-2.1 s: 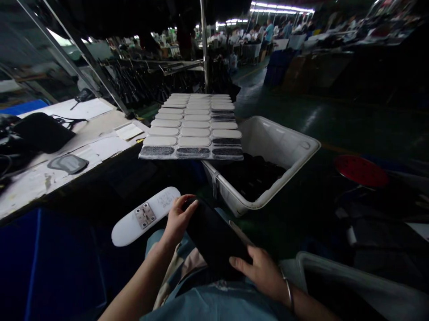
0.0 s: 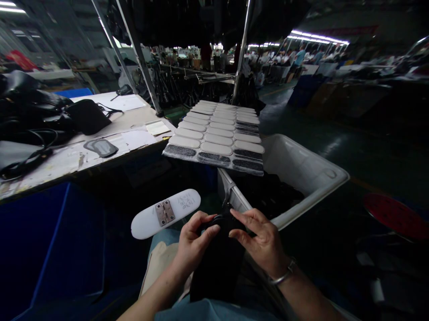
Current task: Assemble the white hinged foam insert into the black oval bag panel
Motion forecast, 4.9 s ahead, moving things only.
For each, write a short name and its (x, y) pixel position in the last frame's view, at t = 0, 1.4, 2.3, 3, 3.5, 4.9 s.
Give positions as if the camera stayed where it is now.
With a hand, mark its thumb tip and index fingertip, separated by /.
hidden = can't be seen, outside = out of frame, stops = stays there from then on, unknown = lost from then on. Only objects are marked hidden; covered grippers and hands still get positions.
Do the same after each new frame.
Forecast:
black quilted bag body: (218, 257) (202, 258) (206, 253) (204, 251) (206, 249) (203, 258)
left hand: (218, 225)/(216, 221) (215, 230)/(218, 208) (208, 220)/(214, 211) (197, 218)/(200, 212) (208, 221)/(211, 211) (202, 237)/(206, 224)
right hand: (232, 232)/(233, 210) (221, 222)/(214, 220) (218, 225)/(215, 210) (215, 239)/(222, 211) (218, 229)/(219, 217) (216, 242)/(211, 229)

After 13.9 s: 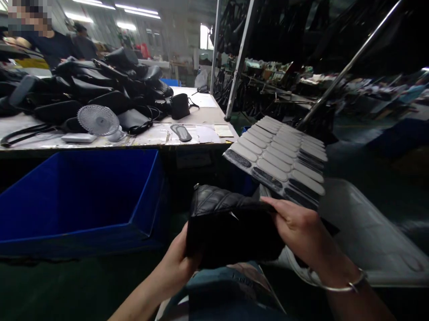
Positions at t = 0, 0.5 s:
black quilted bag body: (231, 230) (213, 270)
left hand: (205, 249)/(205, 227) (197, 225)/(207, 234)
right hand: (277, 210)/(259, 200) (258, 239)/(237, 233)

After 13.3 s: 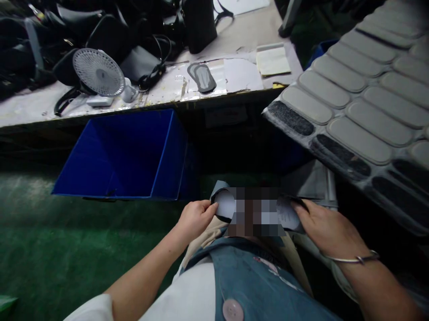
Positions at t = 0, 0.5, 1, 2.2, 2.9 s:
black quilted bag body: (255, 212) (243, 211) (244, 211) (243, 215) (241, 215)
left hand: (217, 205)/(207, 220) (215, 196)/(209, 207) (213, 197)/(207, 208) (222, 208)/(215, 217) (221, 206)/(211, 224)
right hand: (297, 206)/(295, 211) (221, 194)/(224, 187) (219, 196)/(218, 194) (216, 200)/(210, 193) (217, 197)/(215, 198)

